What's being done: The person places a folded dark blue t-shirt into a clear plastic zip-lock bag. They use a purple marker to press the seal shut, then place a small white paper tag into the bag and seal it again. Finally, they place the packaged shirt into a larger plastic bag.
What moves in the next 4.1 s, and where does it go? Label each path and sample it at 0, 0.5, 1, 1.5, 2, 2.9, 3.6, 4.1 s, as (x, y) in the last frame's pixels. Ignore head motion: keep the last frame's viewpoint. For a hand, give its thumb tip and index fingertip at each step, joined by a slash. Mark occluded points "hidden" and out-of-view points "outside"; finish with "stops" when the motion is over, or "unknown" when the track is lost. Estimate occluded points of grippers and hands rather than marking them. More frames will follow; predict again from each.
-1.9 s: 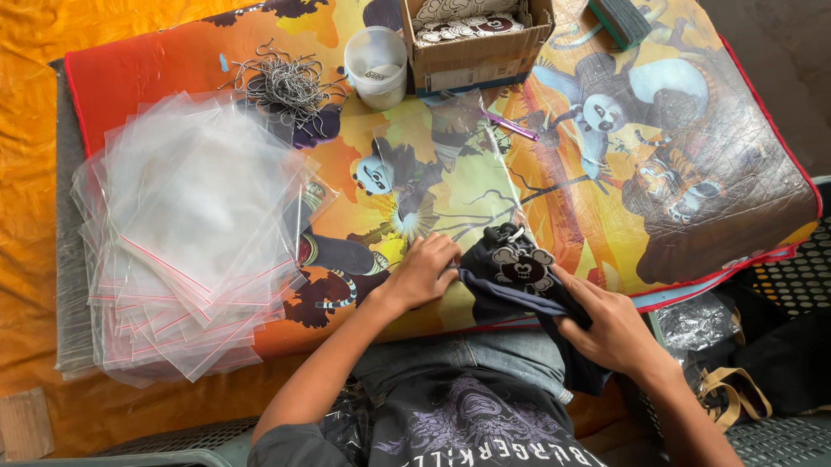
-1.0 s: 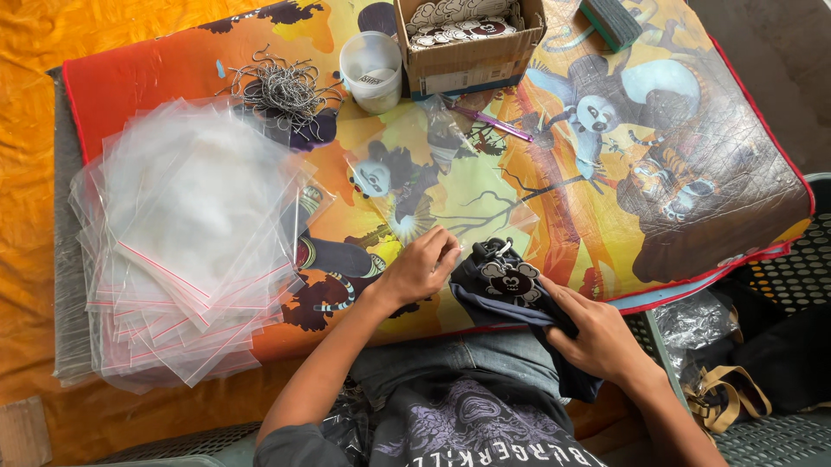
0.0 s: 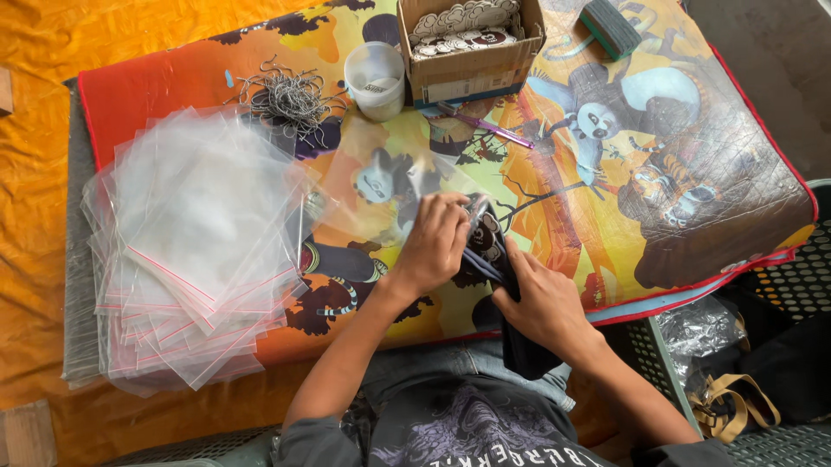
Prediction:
folded dark blue printed fabric item: (506, 285) (502, 270) (497, 265) (485, 260) (476, 248) (478, 245) (461, 206) (455, 186)
clear zip-lock bag: (403, 188) (402, 178) (443, 166) (451, 167) (463, 182) (463, 180) (454, 181) (454, 184)
left hand: (466, 223)/(464, 230) (483, 241)/(481, 247) (480, 233)/(476, 200) (482, 235)/(497, 215) (485, 271)/(481, 228) (476, 339)/(456, 246) (477, 299)/(438, 238) (452, 259)/(439, 263)
right hand: (499, 292)/(507, 237) (499, 275)/(507, 226) (496, 274)/(510, 224) (486, 260)/(501, 222) (496, 252)/(507, 203) (526, 327)/(519, 221) (512, 280)/(506, 224) (505, 252)/(505, 228)

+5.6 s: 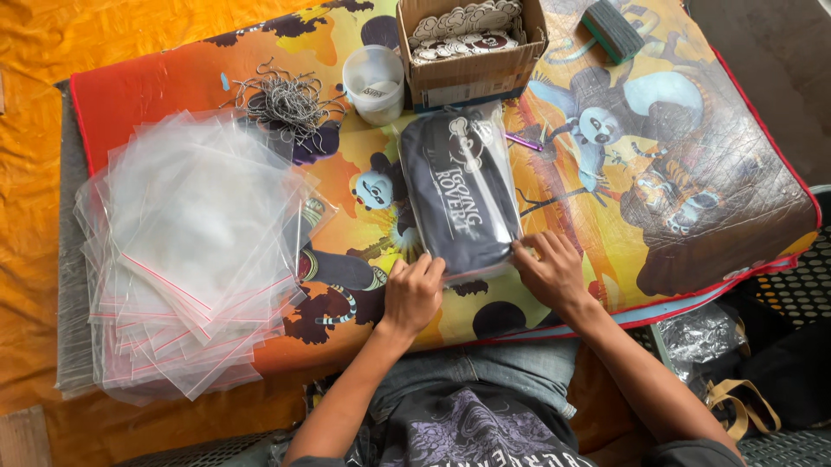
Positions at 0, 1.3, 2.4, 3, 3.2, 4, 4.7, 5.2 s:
small white paper tag with black lettering: hidden hidden hidden hidden (348, 49) (503, 275) (478, 243) (461, 220)
left hand: (437, 271)/(437, 275) (463, 194)/(455, 146) (410, 186)/(414, 171) (404, 179)/(407, 168) (401, 180)/(406, 170) (469, 284)/(464, 265) (465, 264)/(468, 266) (453, 283)/(439, 258)
right hand: (516, 247)/(516, 250) (441, 258)/(471, 205) (388, 101)/(386, 93) (386, 89)/(386, 92) (377, 64)/(376, 52) (525, 296)/(526, 291) (463, 284)/(468, 239) (469, 304)/(473, 263)

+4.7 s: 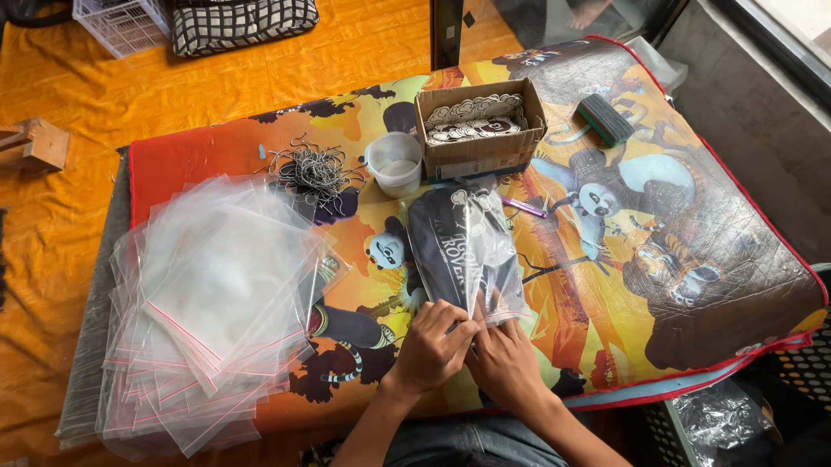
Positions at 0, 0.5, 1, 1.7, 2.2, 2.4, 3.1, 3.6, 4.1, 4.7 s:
folded dark blue printed fabric item: (464, 252) (463, 259) (462, 257) (461, 257) (462, 263) (462, 264) (464, 264) (468, 269) (473, 263) (474, 263)
clear zip-lock bag: (465, 254) (465, 262) (463, 259) (463, 260) (466, 265) (466, 265) (467, 267) (471, 270) (476, 265) (476, 265)
small white paper tag with black lettering: (486, 300) (475, 280) stops
left hand: (470, 325)/(473, 327) (458, 344)/(445, 318) (458, 338)/(434, 327) (444, 335)/(438, 342) (443, 339)/(434, 347) (446, 340)/(439, 349) (447, 343)/(442, 348) (479, 363)/(448, 339) (495, 341)/(479, 333) (496, 343)/(483, 333)
right hand: (468, 345)/(474, 301) (474, 367)/(478, 325) (504, 329)/(517, 289) (532, 328)/(532, 315) (548, 326)/(547, 334) (539, 328)/(538, 326) (535, 330)/(536, 330) (538, 330)/(537, 332) (535, 338)/(537, 339) (528, 337)/(530, 339)

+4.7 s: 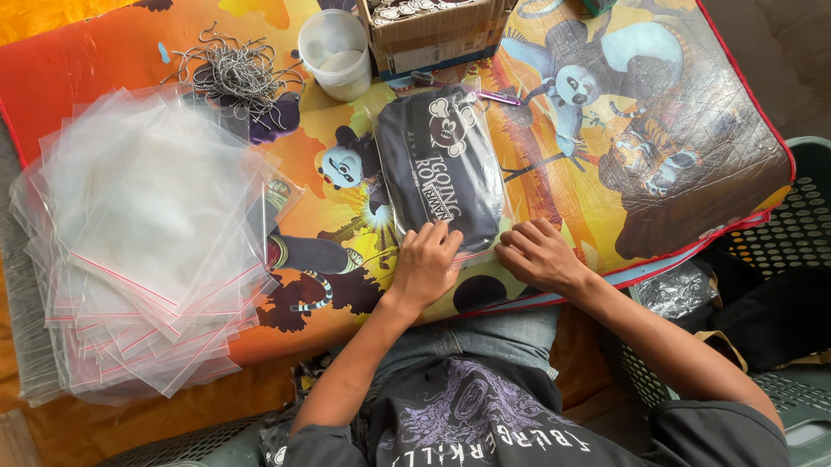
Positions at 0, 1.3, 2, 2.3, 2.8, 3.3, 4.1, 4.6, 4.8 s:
left hand: (466, 257)/(452, 248) (473, 253)/(458, 247) (472, 251)/(457, 246) (473, 254)/(458, 247) (459, 265)/(443, 256) (456, 256)/(447, 252) (441, 268)/(428, 261) (442, 259)/(432, 266) (443, 259)/(431, 266)
right hand: (499, 248)/(501, 249) (495, 248)/(493, 249) (488, 248)/(488, 250) (485, 248)/(487, 250) (486, 247)/(491, 252) (486, 248)/(488, 254) (476, 249)/(482, 255) (472, 253)/(476, 257) (465, 255)/(470, 259)

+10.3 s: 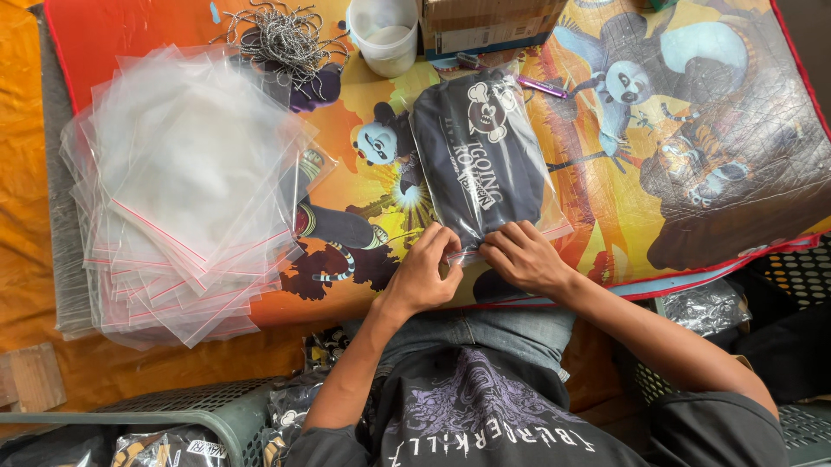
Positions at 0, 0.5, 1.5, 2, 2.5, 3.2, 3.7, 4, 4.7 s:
folded dark blue printed fabric item: (476, 156) (476, 155) (477, 156) (477, 155) (475, 154) (475, 155) (468, 161) (453, 174) (480, 179)
clear zip-lock bag: (479, 158) (479, 158) (479, 158) (479, 158) (478, 157) (478, 157) (471, 165) (454, 181) (476, 183)
left hand: (458, 264)/(457, 252) (461, 266)/(459, 253) (464, 265)/(460, 253) (464, 267)/(460, 253) (462, 268)/(458, 253) (458, 271)/(454, 253) (439, 269)/(438, 255) (370, 254)/(381, 243) (487, 237)/(496, 198)
right hand: (485, 250)/(486, 250) (479, 252)/(482, 249) (482, 253)/(486, 249) (477, 254)/(481, 251) (475, 256)/(475, 251) (470, 258)/(471, 255) (444, 257)/(447, 259) (424, 224)/(435, 201) (530, 147)/(550, 144)

